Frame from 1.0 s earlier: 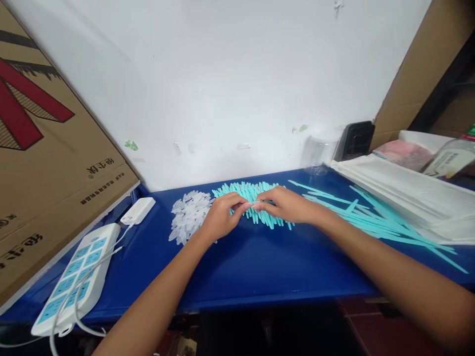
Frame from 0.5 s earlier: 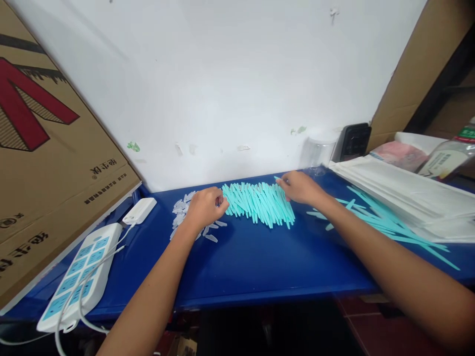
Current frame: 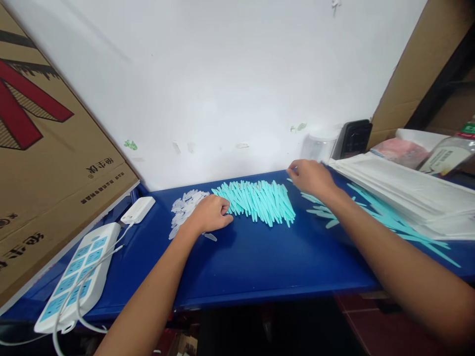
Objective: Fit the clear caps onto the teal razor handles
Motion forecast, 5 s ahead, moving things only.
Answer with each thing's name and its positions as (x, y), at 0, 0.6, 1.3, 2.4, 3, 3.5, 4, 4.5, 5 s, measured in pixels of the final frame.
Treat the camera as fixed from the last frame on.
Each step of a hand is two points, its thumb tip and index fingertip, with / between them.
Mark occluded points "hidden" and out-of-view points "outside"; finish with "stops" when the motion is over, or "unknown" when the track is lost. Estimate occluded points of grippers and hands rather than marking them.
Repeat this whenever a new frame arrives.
small bunch of teal razor handles: (312, 199) (323, 198) (319, 189) (259, 206) (257, 206) (259, 200) (270, 181) (265, 191) (266, 188)
left hand: (225, 217)/(219, 215) (229, 211)/(225, 213) (230, 210)/(225, 214) (247, 200)/(236, 214) (246, 198)/(232, 212) (238, 193)/(224, 207) (227, 188)/(218, 204) (232, 192)/(222, 207) (228, 196)/(215, 209)
right hand: (289, 172)/(291, 174) (306, 194)/(316, 192) (316, 189)/(324, 191) (255, 208)/(263, 212) (253, 208)/(270, 216) (260, 199)/(273, 206) (273, 181)/(274, 189) (263, 194)/(263, 190) (266, 187)/(265, 194)

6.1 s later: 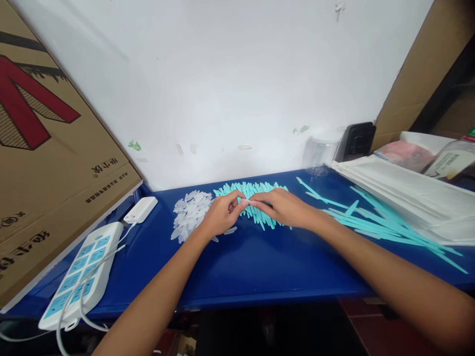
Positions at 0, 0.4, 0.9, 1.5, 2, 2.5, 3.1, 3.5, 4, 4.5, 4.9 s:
small bunch of teal razor handles: (255, 203) (267, 186) (283, 184) hidden hidden hidden hidden hidden hidden hidden hidden
small bunch of teal razor handles: (313, 191) (313, 191) (313, 191) (313, 191) (313, 193) (310, 192) (306, 192) (298, 179) (255, 202) (261, 211) (264, 218)
left hand: (247, 202)/(245, 203) (236, 200)/(229, 208) (234, 222)/(229, 220) (247, 238)/(233, 225) (238, 235)/(228, 231) (242, 225)/(234, 220) (241, 210)/(231, 214) (236, 198)/(232, 203) (239, 193)/(237, 206) (245, 195)/(237, 210) (247, 200)/(232, 213)
right hand: (252, 204)/(256, 212) (266, 186)/(274, 196) (279, 180)/(290, 193) (296, 175)/(304, 183) (300, 190)/(310, 189) unknown

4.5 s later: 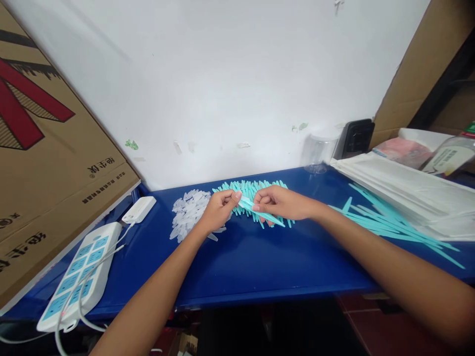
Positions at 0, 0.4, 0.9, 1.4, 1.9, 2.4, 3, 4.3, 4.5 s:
small bunch of teal razor handles: (260, 210) (262, 217) (267, 216) (266, 214) (260, 216) (258, 215) (261, 188) (271, 189) hidden
left hand: (243, 194)/(236, 209) (245, 199)/(231, 211) (236, 191)/(222, 203) (244, 200)/(228, 213) (247, 203)/(229, 215) (249, 204)/(233, 219) (195, 171)/(196, 189) (219, 207)/(209, 208) (222, 210)/(213, 209)
right hand: (253, 213)/(262, 215) (256, 221)/(267, 223) (265, 218)/(275, 222) (264, 220)/(270, 223) (260, 216)/(263, 222) (259, 215)/(265, 221) (261, 188)/(269, 197) (269, 183)/(270, 184) unknown

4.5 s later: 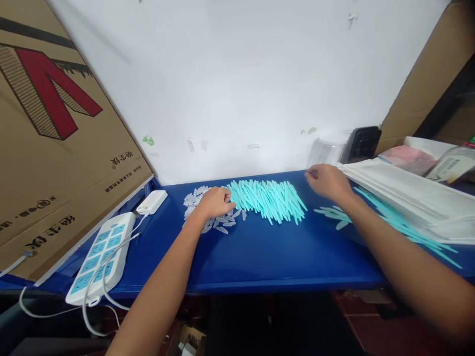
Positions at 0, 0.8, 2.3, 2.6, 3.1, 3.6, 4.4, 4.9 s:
pile of clear caps: (206, 210) (206, 210) (195, 210) (194, 209) (191, 208) stops
left hand: (232, 205)/(224, 203) (239, 201)/(232, 203) (236, 207)/(226, 193) (231, 206)/(220, 194) (227, 199)/(216, 187) (220, 194)/(215, 187) (222, 195)/(212, 187) (229, 208)/(219, 194)

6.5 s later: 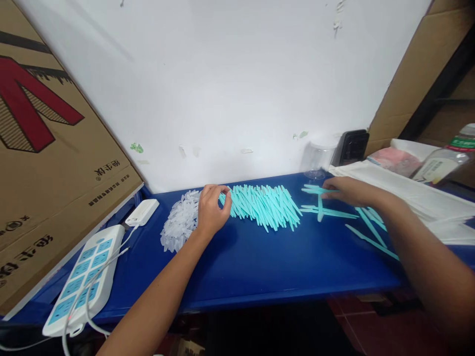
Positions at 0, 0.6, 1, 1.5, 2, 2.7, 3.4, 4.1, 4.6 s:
small bunch of teal razor handles: (325, 192) (256, 202) (257, 204) (257, 203) (257, 206) (271, 188) (267, 189) (265, 191) (252, 208)
left hand: (228, 194)/(231, 194) (241, 200)/(241, 210) (244, 200)/(239, 214) (242, 199)/(241, 211) (242, 199)/(234, 214) (211, 184)/(205, 199) (220, 202)/(212, 213) (208, 211)/(203, 212) (245, 207)/(243, 211)
right hand: (322, 195)/(325, 195) (256, 210)/(265, 213) (255, 209)/(264, 214) (256, 205)/(267, 214) (257, 211)/(268, 219) (270, 187)/(279, 199) (265, 191)/(267, 192) (266, 189)/(267, 196) (253, 207)/(254, 212)

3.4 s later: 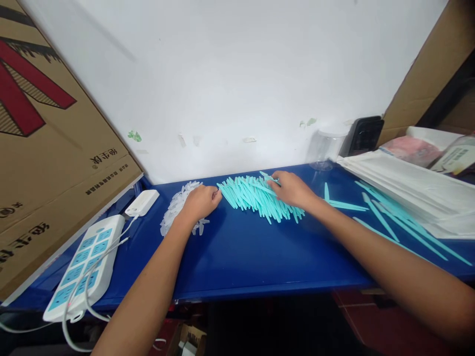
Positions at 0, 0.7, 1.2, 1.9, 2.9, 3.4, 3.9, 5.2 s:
small bunch of teal razor handles: (270, 180) (269, 182) (254, 199) (271, 182) hidden hidden hidden hidden
small bunch of teal razor handles: (341, 205) (341, 205) (341, 205) (341, 205) (341, 205) (335, 203) (333, 197) (253, 192)
left hand: (221, 193)/(213, 204) (209, 202)/(203, 203) (247, 197)/(245, 202) (222, 202)/(215, 206) (229, 207)/(226, 208) (230, 205)/(226, 208) (230, 205)/(226, 207) (247, 196)/(238, 204)
right hand: (268, 182)/(270, 183) (270, 179)/(271, 187) (255, 198)/(256, 203) (270, 180)/(275, 187) (351, 208)/(339, 195) (329, 205)/(336, 204) (331, 196)/(339, 194) (254, 198)/(268, 204)

